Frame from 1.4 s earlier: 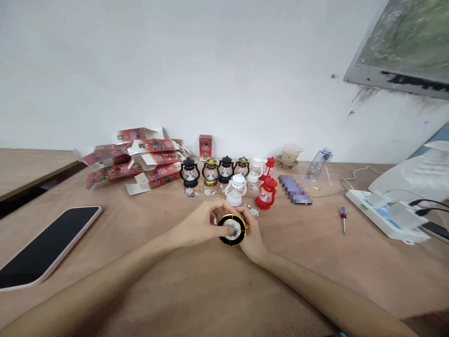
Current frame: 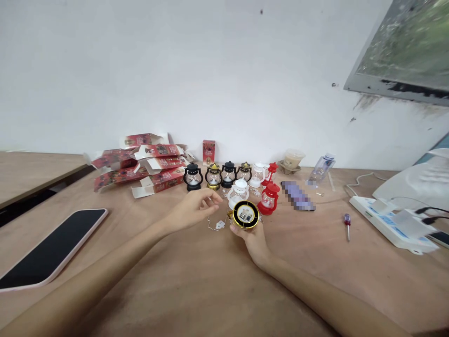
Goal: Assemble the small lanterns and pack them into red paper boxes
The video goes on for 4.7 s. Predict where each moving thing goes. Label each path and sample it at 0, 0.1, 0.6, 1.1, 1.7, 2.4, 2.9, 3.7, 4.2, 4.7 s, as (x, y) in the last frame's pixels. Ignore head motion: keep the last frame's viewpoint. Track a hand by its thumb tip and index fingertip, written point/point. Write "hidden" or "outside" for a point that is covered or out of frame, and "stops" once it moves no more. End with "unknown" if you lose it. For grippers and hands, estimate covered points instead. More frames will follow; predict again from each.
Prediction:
gold mini lantern: (246, 215) (246, 215) (244, 217) (242, 219) (241, 219) (243, 216) (241, 218) (233, 227) stops
white battery cover: (220, 225) (220, 225) (219, 224) (219, 211) (219, 201) (216, 190) (221, 200) (231, 226) (232, 229) (235, 228)
left hand: (219, 206)/(221, 205) (216, 212)/(220, 211) (223, 227)/(221, 225) (221, 208)/(222, 214) (224, 195)/(225, 196) (211, 190)/(214, 189) (226, 195)/(219, 200) (237, 218)/(227, 217) (238, 221)/(231, 221) (236, 227)/(233, 225)
right hand: (229, 225)/(236, 213) (229, 226)/(235, 214) (229, 226)/(236, 212) (228, 228)/(235, 214) (226, 229)/(233, 215) (227, 227)/(235, 214) (226, 227)/(233, 214) (225, 237)/(229, 222) (225, 235)/(228, 221) (227, 232)/(229, 221)

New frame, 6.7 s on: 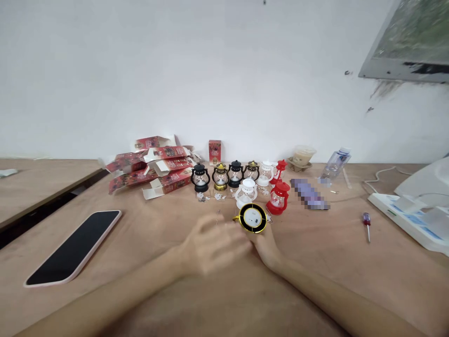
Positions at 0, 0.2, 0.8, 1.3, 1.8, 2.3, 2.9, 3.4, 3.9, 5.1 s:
gold mini lantern: (253, 218) (251, 219) (237, 228) (237, 229) (237, 232) (237, 232) (253, 215) (248, 218) (243, 224) (241, 229)
white battery cover: (252, 216) (251, 217) (234, 226) hidden hidden hidden (252, 212) (248, 216) (243, 222) (239, 226)
small white plastic tab: (225, 227) (225, 227) (225, 227) (225, 227) (225, 227) (225, 227) (225, 227) (226, 220) (227, 213) (239, 228)
right hand: (236, 229)/(241, 214) (235, 228)/(243, 212) (237, 236)/(240, 224) (243, 237)/(241, 228) (244, 240)/(241, 230) (244, 240)/(239, 227) (241, 226)/(246, 214) (241, 228)/(245, 216) (238, 231)/(242, 220) (240, 233)/(241, 223)

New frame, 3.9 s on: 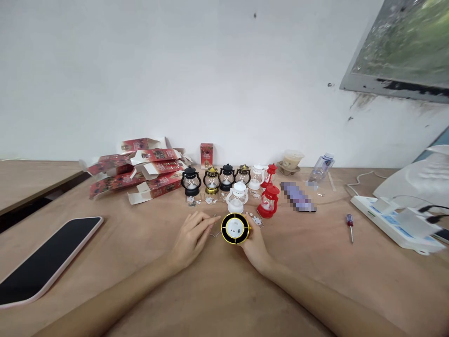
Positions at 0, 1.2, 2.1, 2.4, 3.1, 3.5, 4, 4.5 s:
gold mini lantern: (235, 228) (233, 234) (232, 235) (232, 235) (234, 236) (234, 236) (235, 236) (229, 217)
small white plastic tab: (218, 218) (231, 233) (229, 236) (229, 236) (229, 234) (229, 236) (231, 235) hidden
left hand: (211, 224)/(221, 219) (222, 234)/(231, 236) (220, 237)/(230, 238) (222, 237)/(231, 240) (226, 238)/(229, 239) (227, 239)/(228, 242) (223, 239)/(231, 239) (210, 217)/(211, 211)

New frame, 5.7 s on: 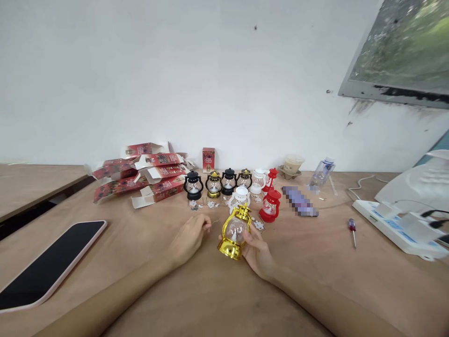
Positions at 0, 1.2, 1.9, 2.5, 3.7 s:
gold mini lantern: (235, 234) (226, 250) (228, 251) (229, 252) (231, 254)
left hand: (206, 225)/(208, 231) (217, 213)/(215, 211) (218, 215)/(212, 212) (218, 217)/(211, 212) (215, 218)/(209, 214)
right hand: (243, 233)/(235, 224) (231, 250)/(225, 245) (234, 250)/(226, 246) (234, 250)/(226, 245) (235, 247)/(230, 248)

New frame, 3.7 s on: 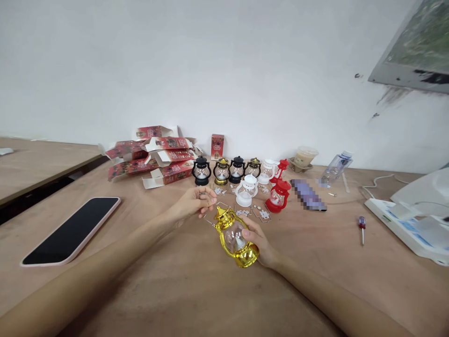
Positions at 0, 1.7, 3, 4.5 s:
gold mini lantern: (236, 238) (230, 224) stops
thin wire lantern handle: (214, 207) (229, 215) stops
red paper box: (173, 175) (173, 175) (148, 180) (233, 147)
right hand: (241, 232)/(235, 233) (229, 235)/(233, 214) (249, 230)/(253, 211) (249, 149)/(248, 148)

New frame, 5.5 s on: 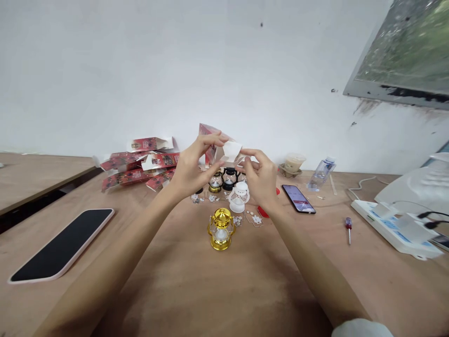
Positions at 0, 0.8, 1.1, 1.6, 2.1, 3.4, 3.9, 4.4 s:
red paper box: (222, 150) (225, 155) (225, 158) (223, 152) (221, 158) (222, 170) stops
left hand: (225, 162)/(224, 149) (224, 161)/(224, 147) (221, 162)/(229, 155) (230, 166)/(222, 142) (227, 169)/(224, 150) (232, 178)/(229, 163) (234, 181)/(238, 146) (235, 184)/(236, 151)
right hand: (246, 159)/(238, 153) (244, 160)/(238, 149) (241, 164)/(234, 150) (244, 157)/(235, 147) (234, 162)/(240, 137) (232, 168)/(231, 159) (235, 166)/(239, 160) (232, 167)/(235, 162)

